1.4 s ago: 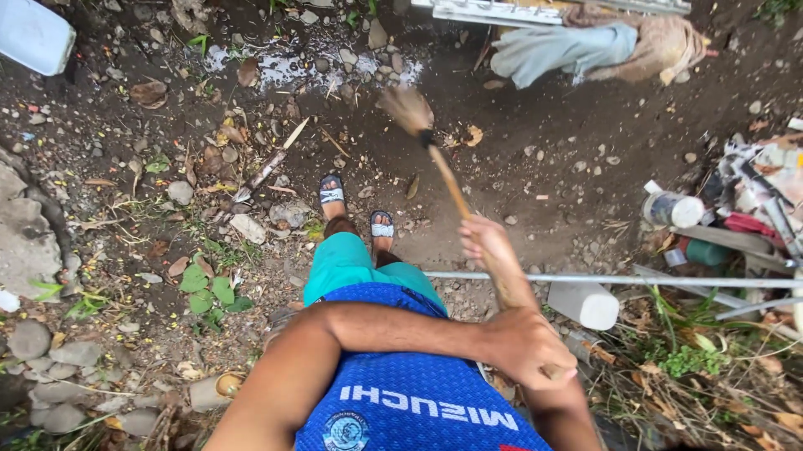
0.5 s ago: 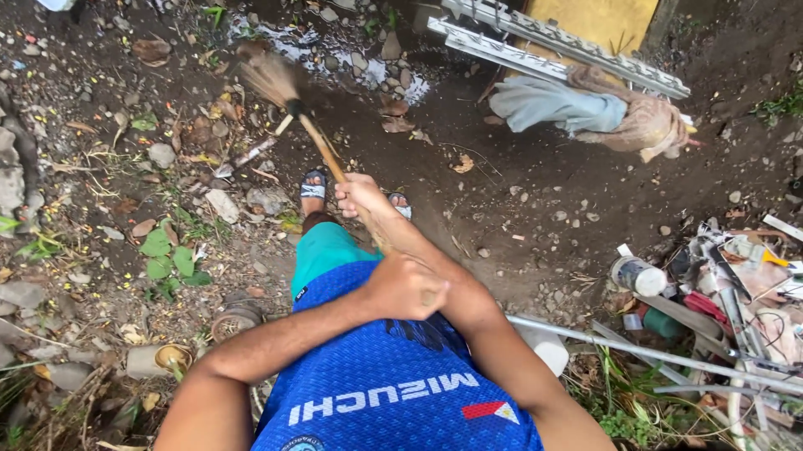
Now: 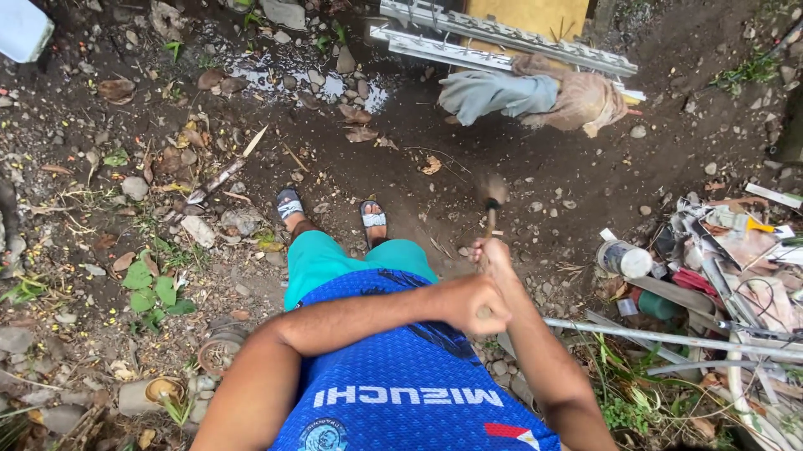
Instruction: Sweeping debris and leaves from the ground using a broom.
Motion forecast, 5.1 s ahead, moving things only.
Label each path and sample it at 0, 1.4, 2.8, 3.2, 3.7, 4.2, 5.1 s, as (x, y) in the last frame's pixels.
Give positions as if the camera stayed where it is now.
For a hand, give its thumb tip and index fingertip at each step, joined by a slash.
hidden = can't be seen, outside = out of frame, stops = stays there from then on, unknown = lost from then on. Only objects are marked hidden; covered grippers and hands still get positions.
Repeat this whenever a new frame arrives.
wooden-handled stick broom: (491, 225) (278, 167) (402, 166) (347, 129) (139, 163) (134, 235) (234, 189)
left hand: (499, 322)/(480, 325) (273, 183)/(269, 202) (385, 194)/(363, 208) (284, 167)/(290, 195) (287, 206)/(277, 232) (170, 258)/(165, 267) (79, 9)/(139, 35)
right hand: (477, 239)/(475, 239) (209, 203)/(227, 199) (406, 158)/(402, 171) (355, 148)/(357, 149) (193, 178)/(192, 181) (193, 207)/(195, 206) (276, 164)/(276, 159)

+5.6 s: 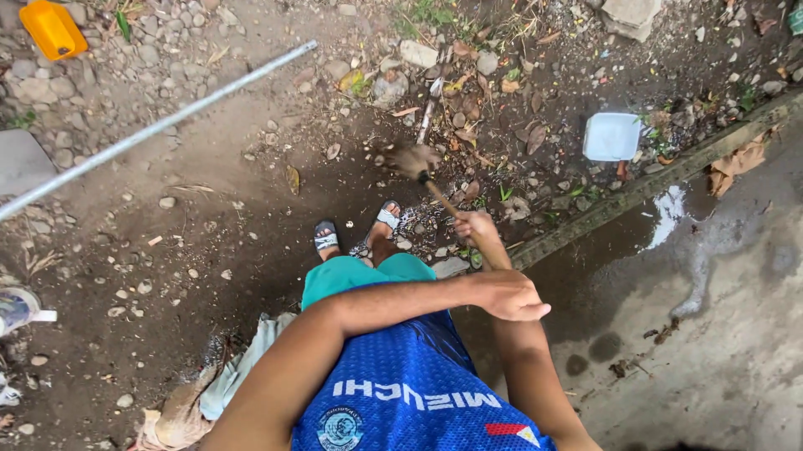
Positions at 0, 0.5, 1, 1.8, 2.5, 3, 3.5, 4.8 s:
wooden-handled stick broom: (445, 203) (411, 199) (381, 202) (397, 215) (428, 176) (348, 114) (407, 63) (497, 56)
left hand: (545, 311)/(516, 309) (494, 350)/(454, 346) (454, 312)/(436, 315) (481, 314)/(454, 315) (456, 305)/(426, 299) (385, 201)/(365, 204) (376, 154)/(350, 152) (504, 170)/(469, 168)
right hand: (459, 214)/(455, 217) (410, 213)/(407, 211) (386, 216)/(386, 214) (400, 227)/(400, 228) (412, 178)/(411, 184) (345, 136)/(353, 138) (408, 99)/(410, 102) (482, 104)/(470, 102)

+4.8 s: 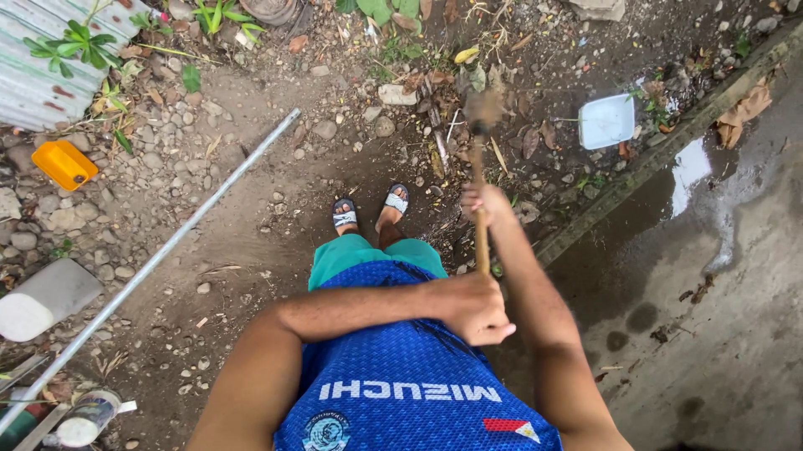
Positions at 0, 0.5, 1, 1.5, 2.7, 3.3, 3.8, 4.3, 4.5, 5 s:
wooden-handled stick broom: (478, 175) (350, 181) (433, 156) (261, 160) (308, 54) (388, 10) (394, 34) (344, 8) (295, 36) (410, 30)
left hand: (507, 333)/(477, 327) (421, 244)/(399, 253) (449, 279)/(422, 279) (361, 219)/(345, 233) (338, 122)/(319, 132) (414, 119)/(382, 119) (409, 101)/(386, 109) (322, 109)/(297, 105) (322, 89)/(294, 96) (312, 113)/(294, 111)
right hand: (473, 188)/(462, 187) (337, 187)/(343, 186) (429, 175)/(427, 174) (289, 182)/(298, 181) (308, 89)/(307, 95) (380, 65)/(379, 62) (400, 81)/(390, 82) (354, 68)/(353, 70) (316, 94)/(324, 99) (413, 78)/(413, 80)

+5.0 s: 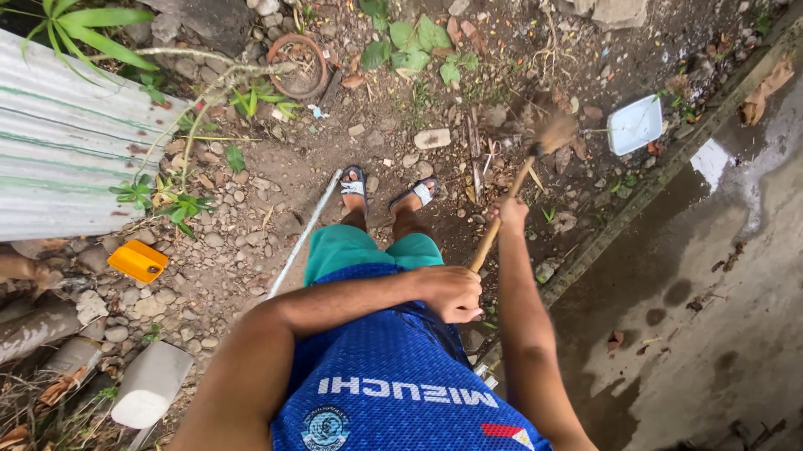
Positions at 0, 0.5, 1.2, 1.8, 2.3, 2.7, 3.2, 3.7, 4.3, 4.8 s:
wooden-handled stick broom: (516, 188) (329, 186) (438, 156) (337, 157) (473, 118) (525, 90) (441, 105) (568, 83) (409, 104) (544, 69)
left hand: (476, 314)/(454, 308) (433, 308)/(404, 311) (464, 285)/(442, 283) (449, 241)/(428, 250) (527, 230)/(502, 229) (560, 245)/(529, 241) (540, 170)/(514, 178) (576, 206)/(547, 201) (532, 155)/(503, 164) (597, 201)/(564, 203)
right hand: (502, 198)/(499, 196) (333, 200)/(337, 201) (437, 170)/(437, 172) (339, 178)/(351, 180) (463, 138)/(458, 133) (497, 129)/(497, 124) (428, 129)/(423, 128) (537, 118)/(533, 113) (396, 132)/(397, 133) (517, 106)/(508, 105)

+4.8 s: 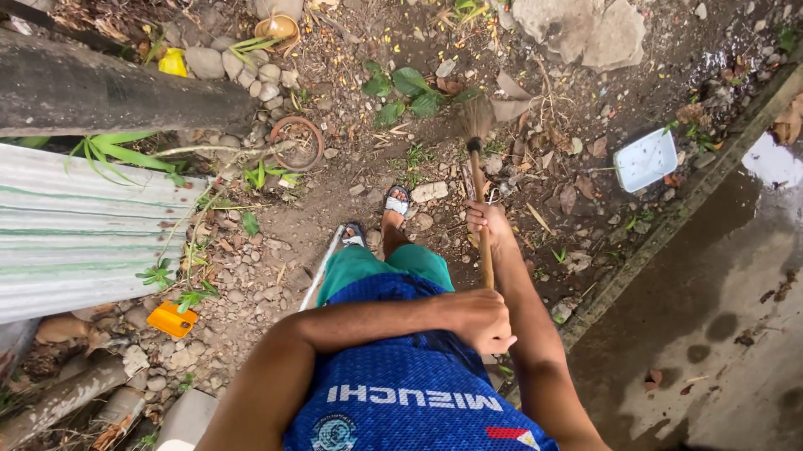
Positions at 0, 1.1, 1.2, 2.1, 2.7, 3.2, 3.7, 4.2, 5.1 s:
wooden-handled stick broom: (479, 188) (477, 173) (431, 162) (492, 184) (438, 186) (494, 169) (319, 102) (405, 89) (376, 60)
left hand: (509, 343)/(484, 340) (519, 352)/(490, 348) (506, 342)/(479, 337) (523, 336)/(495, 334) (495, 304)/(473, 305) (515, 318)/(480, 310) (387, 200)/(366, 208) (370, 190)/(345, 189) (372, 161)/(350, 164)
right hand: (473, 204)/(465, 202) (477, 190)/(470, 182) (432, 180)/(423, 174) (489, 197)/(483, 191) (435, 196)/(432, 194) (483, 178)/(483, 169) (336, 123)/(334, 122) (421, 122)/(422, 123) (393, 97)/(392, 96)

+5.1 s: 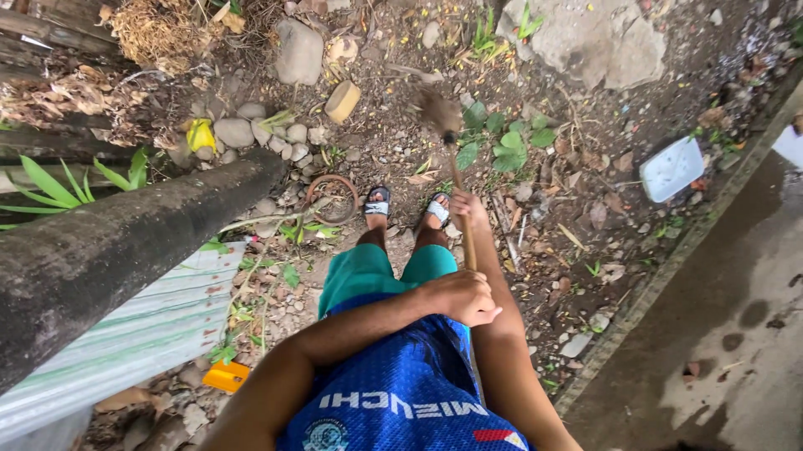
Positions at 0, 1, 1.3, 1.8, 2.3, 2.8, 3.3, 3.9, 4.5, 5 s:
wooden-handled stick broom: (457, 179) (471, 223) (534, 237) (449, 231) (598, 226) (525, 208) (577, 194) (421, 113) (520, 112) (379, 58)
left hand: (496, 311)/(473, 311) (533, 350)/(503, 348) (595, 409)/(560, 400) (586, 326)/(560, 331) (690, 361)/(653, 355) (642, 360)/(610, 362) (641, 333)/(609, 331) (539, 261)/(509, 263) (532, 221)/(500, 219) (468, 179)/(443, 185)
right hand: (458, 188)/(456, 188) (464, 225)/(461, 224) (508, 241)/(507, 240) (431, 232)/(437, 234) (558, 226)/(560, 226) (470, 211)/(479, 212) (543, 202)/(539, 202) (404, 141)/(408, 141) (506, 141)/(501, 139) (373, 101)/(373, 104)

